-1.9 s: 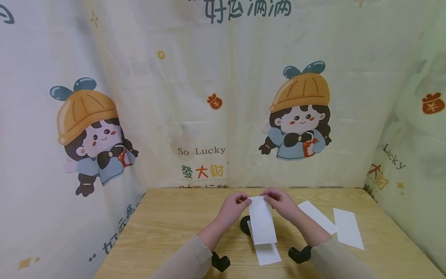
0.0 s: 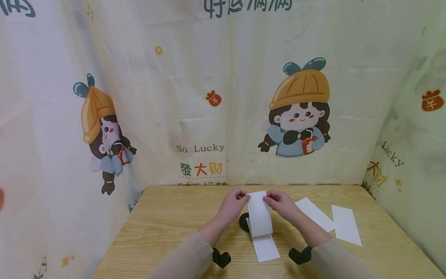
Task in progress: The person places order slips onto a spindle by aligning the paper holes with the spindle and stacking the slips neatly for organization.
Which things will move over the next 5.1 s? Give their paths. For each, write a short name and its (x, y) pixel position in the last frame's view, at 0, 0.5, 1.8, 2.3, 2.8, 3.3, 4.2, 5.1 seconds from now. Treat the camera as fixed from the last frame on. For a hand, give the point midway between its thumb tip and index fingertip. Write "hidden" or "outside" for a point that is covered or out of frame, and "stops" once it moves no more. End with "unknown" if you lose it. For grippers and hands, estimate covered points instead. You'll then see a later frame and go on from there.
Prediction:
white paper order slip: (260, 214) (260, 214) (261, 216) (262, 217) (261, 217) (263, 221) (262, 228) (263, 234)
left hand: (250, 198) (250, 198) (249, 198) (249, 199) (248, 200) (248, 204) (249, 209) (247, 217)
right hand: (264, 200) (264, 200) (266, 207) (266, 208) (265, 210) (267, 213) (268, 221) (268, 227)

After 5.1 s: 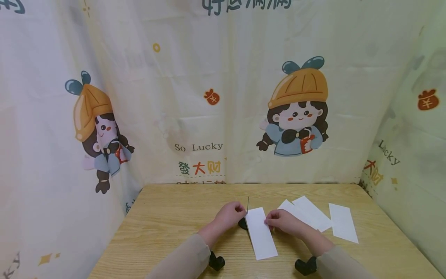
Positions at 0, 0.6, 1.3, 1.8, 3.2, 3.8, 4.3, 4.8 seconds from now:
right hand: (266, 226) (266, 230) (267, 231) (267, 231) (309, 216) (342, 219) (350, 222) (349, 226)

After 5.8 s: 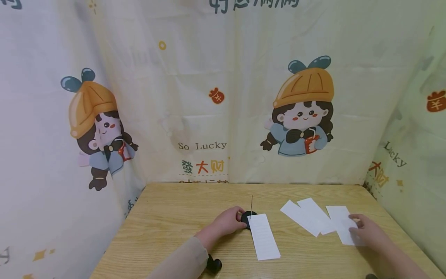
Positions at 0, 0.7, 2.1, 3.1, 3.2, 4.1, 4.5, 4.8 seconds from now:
white paper order slip: (344, 226) (346, 222) (339, 216) (315, 212) (312, 212) (287, 213) (281, 213) (278, 212)
right hand: (353, 225) (357, 221) (350, 213) (323, 209) (319, 209) (293, 209) (287, 210) (284, 209)

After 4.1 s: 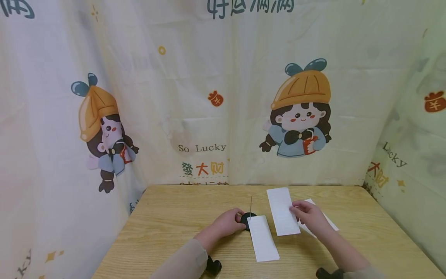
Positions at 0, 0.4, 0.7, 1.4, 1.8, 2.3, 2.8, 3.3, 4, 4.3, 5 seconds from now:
white paper order slip: (283, 212) (277, 211) (274, 211) (268, 213) (266, 213) (264, 214) stops
left hand: (245, 224) (245, 223) (245, 221) (247, 201) (250, 195) stops
right hand: (292, 210) (285, 210) (282, 209) (276, 211) (273, 212) (271, 213) stops

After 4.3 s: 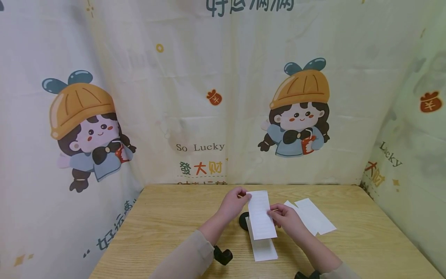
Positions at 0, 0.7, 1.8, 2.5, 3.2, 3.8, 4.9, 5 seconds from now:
white paper order slip: (261, 215) (261, 216) (262, 220) (262, 225) (261, 230) (262, 234) (263, 237) (263, 238)
left hand: (251, 197) (250, 197) (248, 202) (249, 208) (248, 213) (248, 217) (247, 221) (247, 221)
right hand: (268, 214) (268, 214) (268, 219) (269, 226) (269, 233) (270, 237) stops

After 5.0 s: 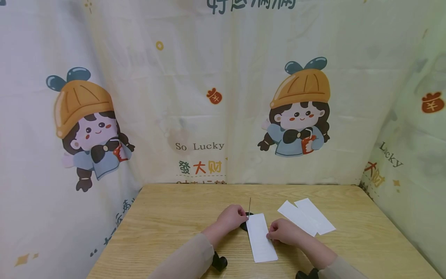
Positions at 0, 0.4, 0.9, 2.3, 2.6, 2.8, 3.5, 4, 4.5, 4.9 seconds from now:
right hand: (271, 241) (271, 241) (272, 237) (320, 215) (322, 215) (322, 216) (320, 219) (320, 220) (322, 218) (326, 217)

